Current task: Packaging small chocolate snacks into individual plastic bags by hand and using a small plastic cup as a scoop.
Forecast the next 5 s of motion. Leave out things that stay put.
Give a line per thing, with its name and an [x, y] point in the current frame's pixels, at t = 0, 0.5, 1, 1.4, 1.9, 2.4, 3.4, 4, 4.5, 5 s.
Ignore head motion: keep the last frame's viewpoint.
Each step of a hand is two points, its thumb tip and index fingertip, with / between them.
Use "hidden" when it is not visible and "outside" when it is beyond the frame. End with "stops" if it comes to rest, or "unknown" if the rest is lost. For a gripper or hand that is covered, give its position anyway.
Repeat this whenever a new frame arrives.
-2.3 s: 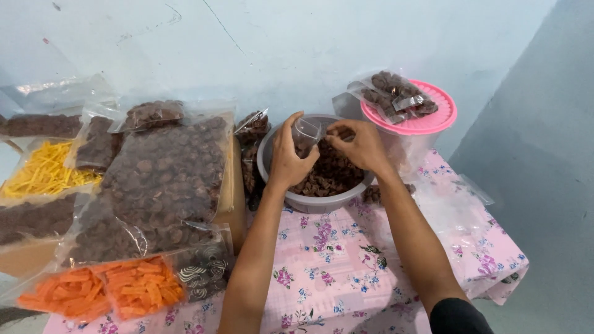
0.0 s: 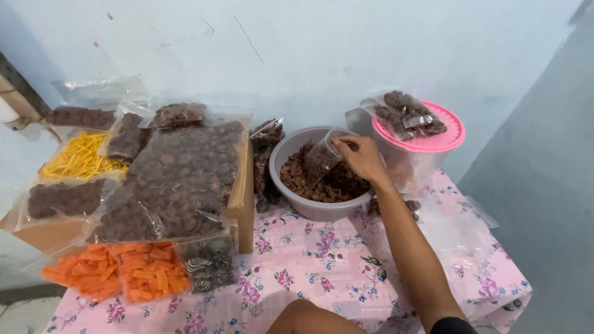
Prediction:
small clear plastic bag of chocolate snacks: [322, 156] [323, 155] [323, 154] [344, 145] [304, 131] [305, 132] [312, 137] stops
right hand: [337, 139]/[333, 139] [336, 138]/[331, 138] [338, 138]/[333, 135] [347, 132]/[345, 125] [333, 144]/[332, 134] [312, 185]/[322, 183] [330, 147]/[331, 142] [328, 116]/[320, 111] [320, 122]/[321, 109] [312, 182]/[314, 172]

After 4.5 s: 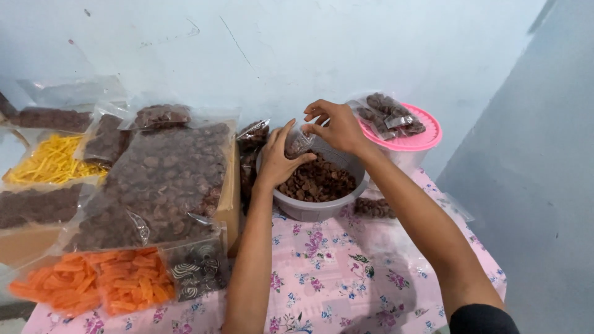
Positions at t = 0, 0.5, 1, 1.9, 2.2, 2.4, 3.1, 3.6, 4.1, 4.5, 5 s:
left hand: [318, 157]/[293, 119] [316, 158]/[292, 124] [291, 154]/[292, 127] [314, 158]/[292, 133] [313, 158]/[289, 136] [316, 159]/[290, 129] [313, 164]/[295, 129] [307, 163]/[295, 129] [313, 164]/[295, 129] [316, 161]/[294, 124] [306, 153]/[289, 124]
right hand: [306, 126]/[307, 113] [298, 186]/[300, 175] [291, 197]/[299, 184] [314, 181]/[315, 172] [311, 177]/[314, 169] [308, 166]/[311, 161] [306, 170]/[309, 162] [308, 173]/[309, 167] [306, 182]/[308, 170] [311, 176]/[313, 167] [313, 175]/[320, 169]

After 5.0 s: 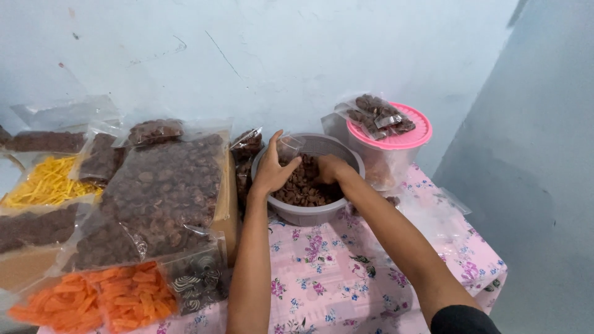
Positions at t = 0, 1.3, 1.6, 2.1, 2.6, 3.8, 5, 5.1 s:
small clear plastic bag of chocolate snacks: [288, 150] [294, 155] [294, 154] [298, 155] [300, 156] [299, 157] [290, 153] [292, 155]
left hand: [301, 157]/[282, 131] [308, 170]/[285, 146] [313, 170]/[287, 137] [316, 172]/[293, 139] [315, 172]/[292, 140] [314, 172]/[292, 140] [303, 163]/[284, 136] [308, 167]/[286, 136]
right hand: [310, 180]/[317, 173] [306, 183]/[307, 175] [310, 183]/[310, 177] [314, 142]/[314, 135] [310, 139]/[313, 128] [309, 133]/[302, 137] [308, 187]/[312, 178] [310, 188]/[310, 175]

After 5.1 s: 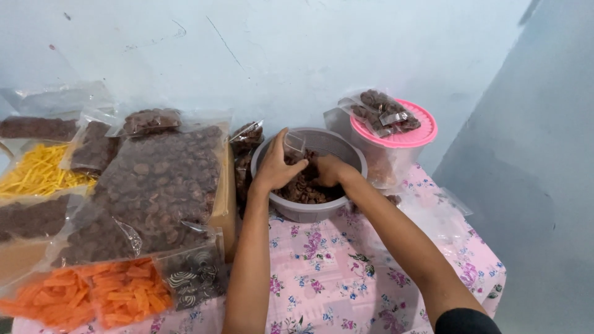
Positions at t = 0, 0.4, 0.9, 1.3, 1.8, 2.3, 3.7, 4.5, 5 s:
small clear plastic bag of chocolate snacks: [293, 148] [299, 156] [299, 151] [302, 152] [300, 153] [301, 150] [299, 151] [296, 161] [298, 158]
left hand: [309, 161]/[287, 129] [310, 181]/[293, 131] [308, 170]/[293, 137] [311, 170]/[296, 137] [311, 170]/[296, 137] [311, 169]/[296, 136] [311, 167]/[297, 133] [432, 282]/[455, 284] unknown
right hand: [310, 182]/[310, 169] [309, 177]/[309, 170] [321, 128]/[321, 117] [317, 129]/[316, 115] [315, 131]/[314, 120] [308, 126]/[309, 122] [304, 132]/[303, 127] [305, 130]/[316, 151] [312, 126]/[312, 151]

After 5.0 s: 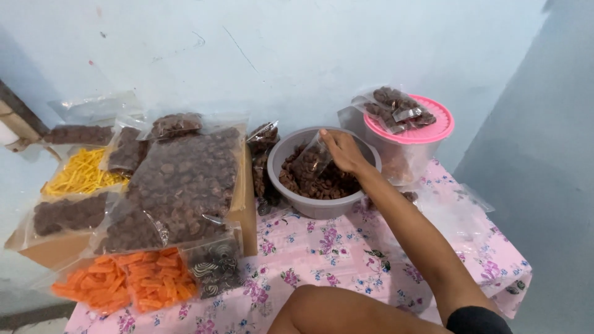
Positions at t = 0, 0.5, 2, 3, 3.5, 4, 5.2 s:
right hand: [323, 126]/[325, 151] [325, 128]/[319, 145] outside [351, 207]/[358, 215] [327, 171]/[329, 166] [321, 173]/[324, 164] [317, 127]/[311, 124]

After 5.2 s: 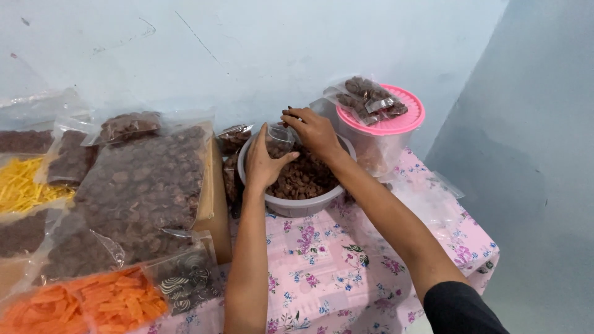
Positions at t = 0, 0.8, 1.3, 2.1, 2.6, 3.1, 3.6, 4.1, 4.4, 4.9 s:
left hand: [301, 151]/[265, 124] [297, 152]/[267, 122] [298, 155]/[271, 123] [298, 162]/[276, 124] [284, 150]/[266, 126] [286, 148]/[268, 129] [293, 154]/[271, 129] [294, 148]/[270, 128] [297, 147]/[268, 127] [279, 145]/[269, 129]
right hand: [291, 120]/[283, 116] [286, 121]/[282, 110] [288, 120]/[283, 107] [287, 121]/[281, 139] [285, 165]/[284, 151] [296, 172]/[297, 165] [288, 175]/[292, 162] [293, 177]/[296, 163] [299, 164]/[300, 156] [295, 141]/[293, 135]

